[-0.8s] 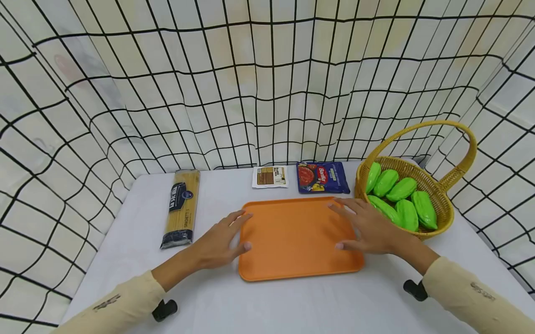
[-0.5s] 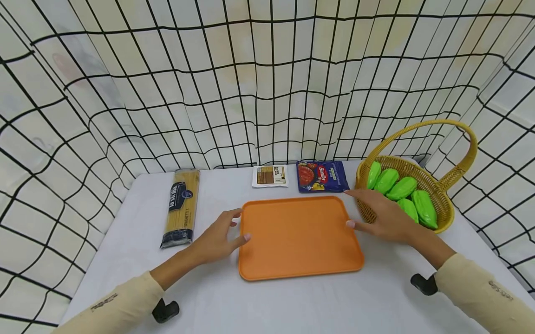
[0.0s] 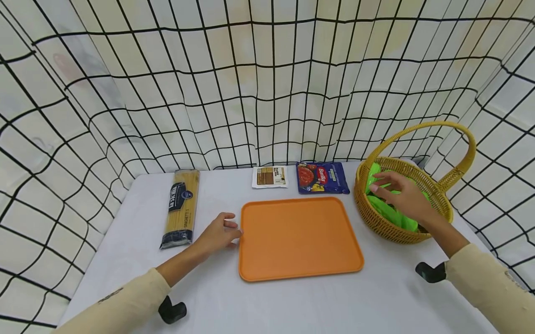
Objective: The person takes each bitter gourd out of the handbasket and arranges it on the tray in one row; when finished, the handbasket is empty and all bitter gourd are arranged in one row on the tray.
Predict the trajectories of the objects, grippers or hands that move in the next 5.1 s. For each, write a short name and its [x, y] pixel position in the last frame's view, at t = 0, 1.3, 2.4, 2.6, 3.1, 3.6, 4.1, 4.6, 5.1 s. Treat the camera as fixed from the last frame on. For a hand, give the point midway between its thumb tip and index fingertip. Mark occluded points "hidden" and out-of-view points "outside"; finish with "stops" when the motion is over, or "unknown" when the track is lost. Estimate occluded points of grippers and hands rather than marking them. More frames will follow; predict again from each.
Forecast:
green bitter gourd: [373, 173] [373, 173] [372, 178] [372, 178] [373, 176] [374, 173] [379, 172] [383, 172] [383, 178]
right hand: [361, 183] [368, 165] [361, 167] [361, 167] [362, 163] [362, 157] [368, 153] [372, 155] [370, 160]

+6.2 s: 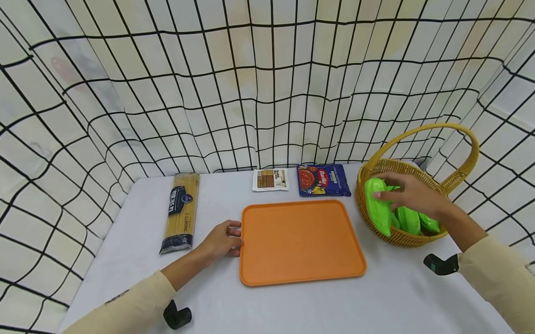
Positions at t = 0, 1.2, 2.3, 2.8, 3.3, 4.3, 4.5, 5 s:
green bitter gourd: [378, 205] [328, 220] [300, 222] [286, 224] [273, 222] [253, 221] stops
right hand: [361, 187] [310, 199] [282, 205] [272, 208] [260, 207] [242, 207] stops

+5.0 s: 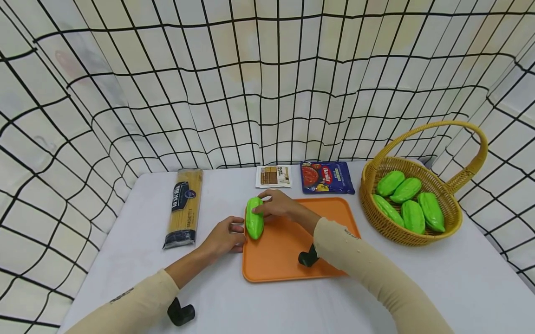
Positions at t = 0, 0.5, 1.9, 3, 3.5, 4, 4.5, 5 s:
right hand: [245, 204] [245, 203] [282, 205] [356, 196] [378, 171] [384, 165] [382, 168] [370, 172]

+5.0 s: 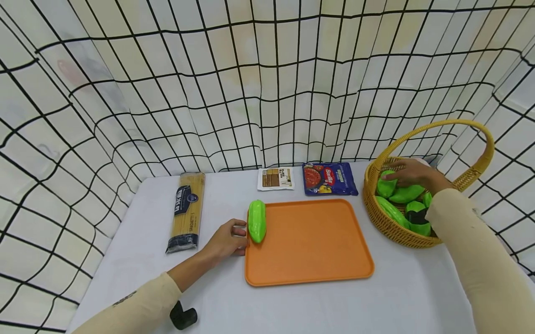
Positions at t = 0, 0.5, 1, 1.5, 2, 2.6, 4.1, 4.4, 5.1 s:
green bitter gourd: [386, 184] [385, 184] [385, 183] [388, 178] [393, 173] [394, 175] [393, 196] [386, 202] [365, 211]
right hand: [373, 172] [369, 175] [368, 174] [371, 168] [379, 159] [379, 161] [380, 174] [373, 179] [351, 191]

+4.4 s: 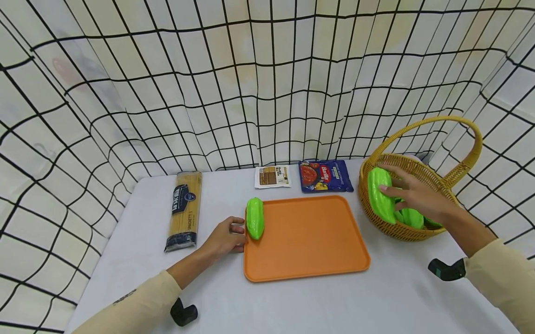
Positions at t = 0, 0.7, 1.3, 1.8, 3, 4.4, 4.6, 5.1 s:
green bitter gourd: [381, 195] [361, 205] [341, 209] [325, 213] [299, 214] [276, 215] stops
right hand: [368, 175] [347, 187] [326, 193] [309, 196] [283, 199] [264, 201] stops

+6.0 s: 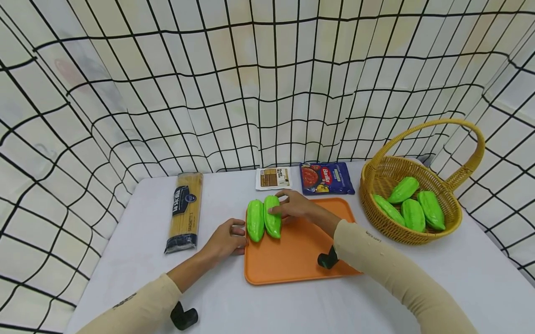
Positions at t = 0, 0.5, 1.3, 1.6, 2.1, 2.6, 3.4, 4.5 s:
right hand: [262, 203] [268, 200] [316, 203] [340, 203] [375, 182] [382, 169] [388, 171] [379, 167]

